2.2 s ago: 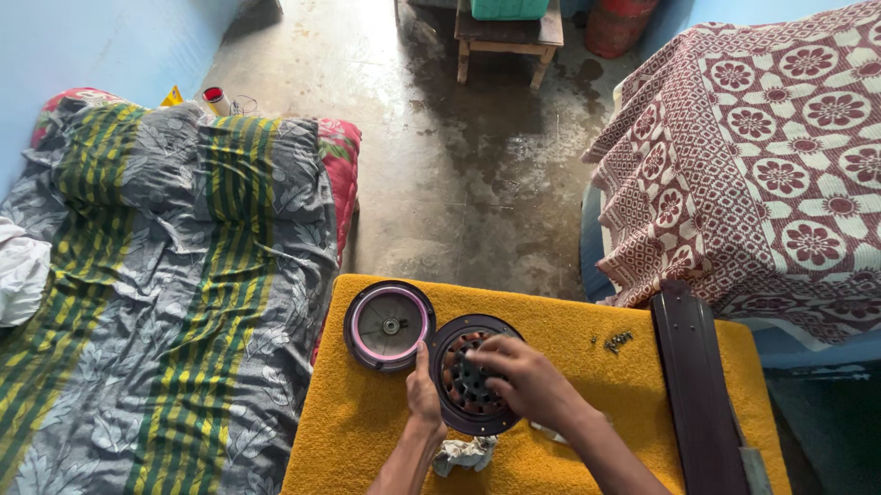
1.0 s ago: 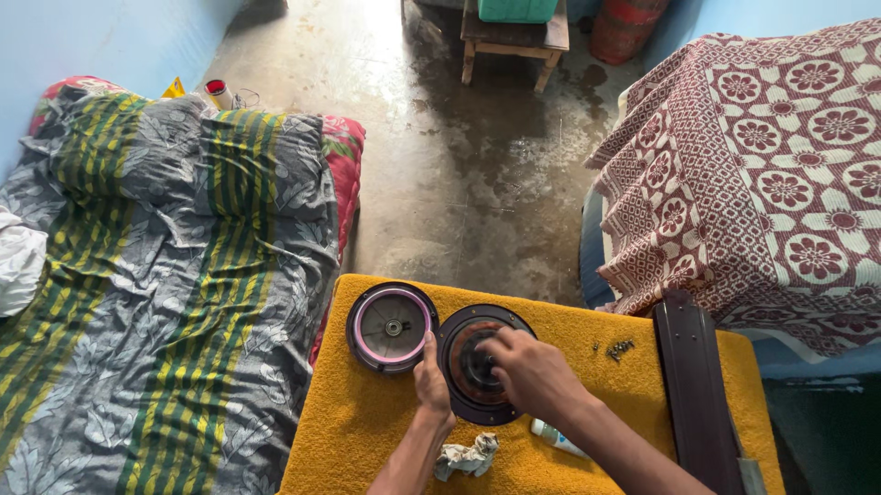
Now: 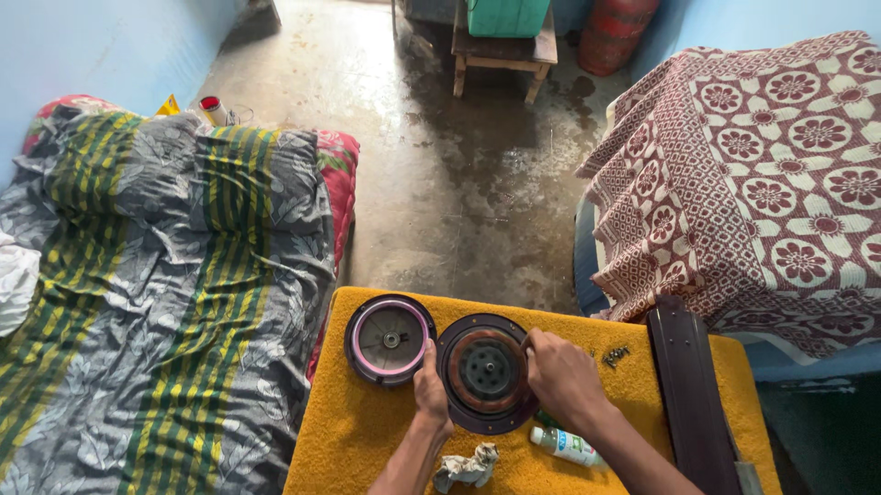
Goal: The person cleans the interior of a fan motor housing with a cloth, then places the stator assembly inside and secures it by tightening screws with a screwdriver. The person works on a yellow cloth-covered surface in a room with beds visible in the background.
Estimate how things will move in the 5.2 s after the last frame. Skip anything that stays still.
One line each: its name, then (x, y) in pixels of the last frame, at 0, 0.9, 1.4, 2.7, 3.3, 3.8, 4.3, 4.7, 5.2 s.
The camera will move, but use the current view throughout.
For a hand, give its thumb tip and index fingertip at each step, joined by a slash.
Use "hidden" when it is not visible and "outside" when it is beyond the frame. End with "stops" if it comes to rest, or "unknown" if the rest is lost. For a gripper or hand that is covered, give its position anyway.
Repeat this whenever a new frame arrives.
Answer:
fan stator assembly with dark cover and shaft: (487, 373) (484, 368) (488, 382) (491, 375) (497, 383) (503, 387) (506, 390) (506, 375) (505, 370)
left hand: (427, 343)/(460, 348) (426, 336)/(460, 348) (434, 345)/(466, 356) (433, 339)/(458, 364) (472, 358)/(475, 366) (483, 367)/(483, 371) (485, 368)/(488, 371) (510, 367)/(492, 360) (525, 397)/(527, 362)
right hand: (529, 350)/(534, 352) (508, 377)/(481, 360) (486, 377)/(507, 379) (482, 369)/(513, 385) (526, 386)/(530, 369) (507, 396)/(511, 381) (507, 400)/(516, 387) (540, 356)/(522, 367) (540, 354)/(525, 362)

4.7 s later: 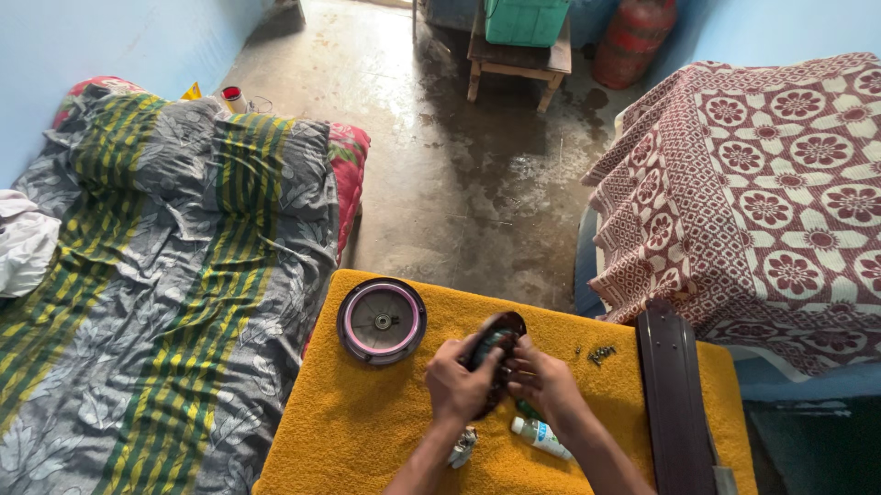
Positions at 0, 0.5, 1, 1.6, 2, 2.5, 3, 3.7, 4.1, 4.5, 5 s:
fan stator assembly with dark cover and shaft: (493, 363) (493, 358) (493, 334) (496, 344) (496, 343) (492, 339) stops
round motor housing with pink ring: (381, 322) (381, 322) (381, 322) (381, 322) (381, 322) (383, 332) (383, 338) (389, 343) stops
left hand: (496, 353)/(480, 347) (508, 382)/(512, 348) (459, 415)/(451, 385) (440, 417)/(429, 400) (382, 376)/(373, 373) (356, 341)/(333, 320) (363, 355)/(352, 331) (369, 352)/(360, 346) (368, 349)/(353, 342) (373, 349)/(342, 332) (388, 352)/(371, 325)
right hand: (525, 343)/(508, 356) (528, 347)/(513, 354) (527, 335)/(513, 339) (528, 344)/(518, 346) (530, 353)/(547, 351) (423, 350)/(445, 342) (421, 353)/(441, 347) (422, 350)/(439, 351) (464, 345)/(474, 348) (491, 350)/(507, 328) (484, 336)/(494, 324)

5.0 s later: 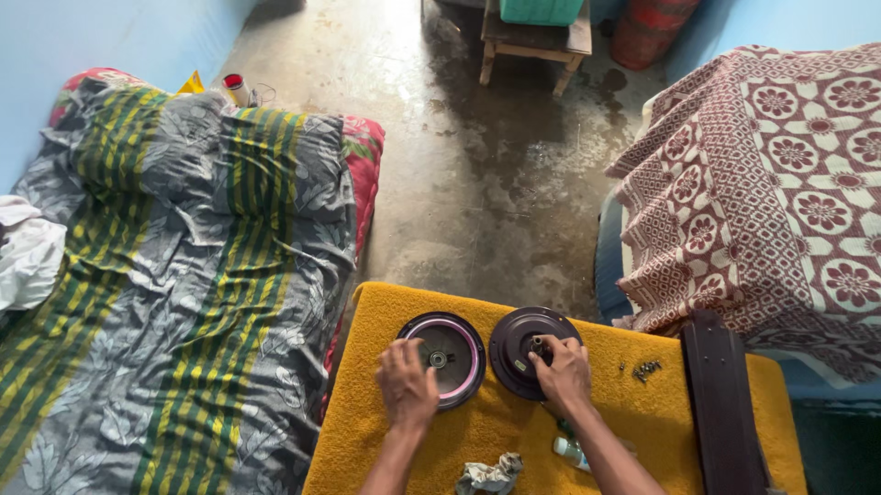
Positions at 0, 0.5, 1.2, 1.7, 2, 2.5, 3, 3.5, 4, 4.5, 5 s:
fan stator assembly with dark cover and shaft: (534, 352) (532, 351) (556, 364) (558, 380) (549, 382) (528, 382) (507, 363) (497, 348) (482, 350) (462, 367) (458, 371)
round motor housing with pink ring: (440, 359) (440, 359) (440, 359) (440, 359) (440, 359) (440, 359) (439, 363) (449, 362) (452, 365) (441, 379) hidden
left hand: (430, 372)/(413, 345) (452, 362)/(451, 353) (477, 369)/(480, 359) (534, 381)/(528, 365) (534, 381)/(530, 367) (514, 386)/(515, 371) (418, 374)/(381, 369) (432, 376)/(406, 365) (447, 368)/(427, 348) (444, 382)/(435, 355) (427, 369)/(425, 352)
right hand: (530, 356)/(539, 343) (528, 351)/(536, 344) (590, 350)/(564, 346) (580, 362)/(553, 346) (564, 368)/(545, 352) (548, 368)/(526, 349) (524, 358)/(509, 355) (524, 335)/(503, 340) (513, 330)/(499, 336) (484, 351)/(482, 342) (467, 364)/(470, 356)

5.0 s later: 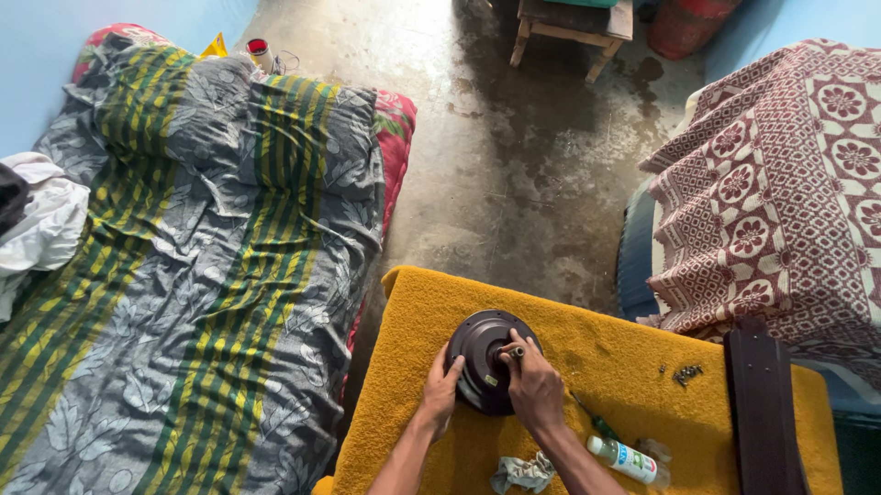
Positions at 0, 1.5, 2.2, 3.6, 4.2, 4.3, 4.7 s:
fan stator assembly with dark cover and shaft: (493, 360) (496, 364) (498, 364) (499, 364) (507, 392) (516, 404) (539, 393)
left hand: (462, 357)/(458, 339) (451, 342)/(447, 342) (456, 345)/(458, 328) (452, 349)/(455, 333) (445, 360)/(475, 361) (448, 355)/(497, 360) (493, 359)/(516, 359)
right hand: (506, 354)/(509, 346) (538, 354)/(530, 351) (542, 352)/(534, 348) (546, 358)/(533, 346) (551, 366)/(544, 346) (551, 355)/(539, 343) (557, 338)/(547, 335)

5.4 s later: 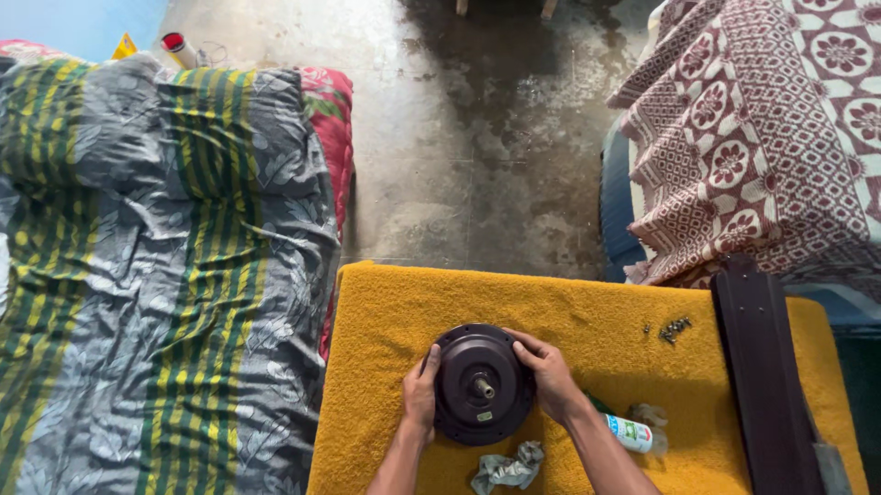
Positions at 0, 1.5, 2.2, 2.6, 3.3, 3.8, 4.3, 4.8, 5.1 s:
fan stator assembly with dark cover and shaft: (480, 384) (478, 393) (474, 393) (473, 394) (464, 413) (481, 407) (496, 410) (513, 396) (503, 394)
round motor housing with pink ring: hidden hidden hidden hidden (460, 384) (458, 403) (477, 408) (497, 395) (486, 394)
left hand: (431, 349)/(451, 353) (437, 389)/(427, 358) (437, 394)/(423, 358) (435, 392)/(424, 362) (402, 373)/(432, 374) (447, 387)/(465, 360) (464, 396)/(468, 356) (493, 382)/(488, 337) (477, 376)/(478, 335)
right hand: (513, 343)/(500, 331) (511, 350)/(499, 342) (516, 359)/(499, 344) (520, 363)/(502, 344) (486, 398)/(475, 362) (459, 443)/(500, 338) (484, 459)/(499, 335) (513, 435)/(510, 335) (506, 434)/(498, 341)

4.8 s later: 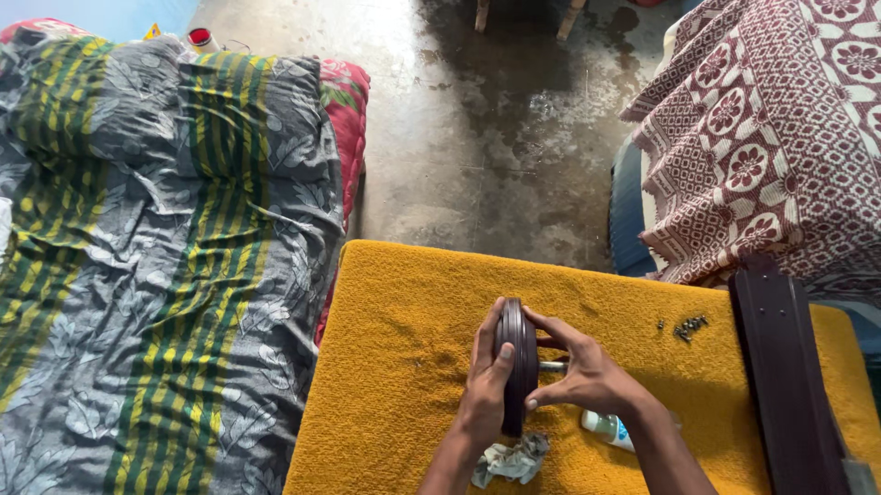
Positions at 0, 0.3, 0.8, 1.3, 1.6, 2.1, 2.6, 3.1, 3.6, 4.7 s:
fan stator assembly with dark cover and shaft: (524, 366) (514, 362) (512, 354) (516, 353) (522, 358) (520, 361) (517, 356) (489, 342) (459, 345) (460, 352)
round motor housing with pink ring: (507, 364) (494, 362) (493, 354) (497, 353) (504, 357) (499, 359) (500, 352) (461, 339) hidden hidden
left hand: (503, 344)/(499, 300) (485, 337)/(488, 298) (480, 327)/(485, 291) (483, 324)/(490, 289) (490, 319)/(501, 288) (486, 325)/(496, 291) (492, 319)/(506, 292) (440, 293)/(468, 274) (404, 314)/(426, 297) (419, 328)/(406, 322)
right hand: (523, 409)/(523, 305) (515, 407)/(510, 308) (516, 400)/(519, 303) (521, 402)/(520, 302) (521, 401)/(526, 302) (526, 416)/(524, 311) (532, 332)/(535, 359) (484, 313)/(520, 351) (444, 357)/(482, 300) (511, 345)/(513, 344)

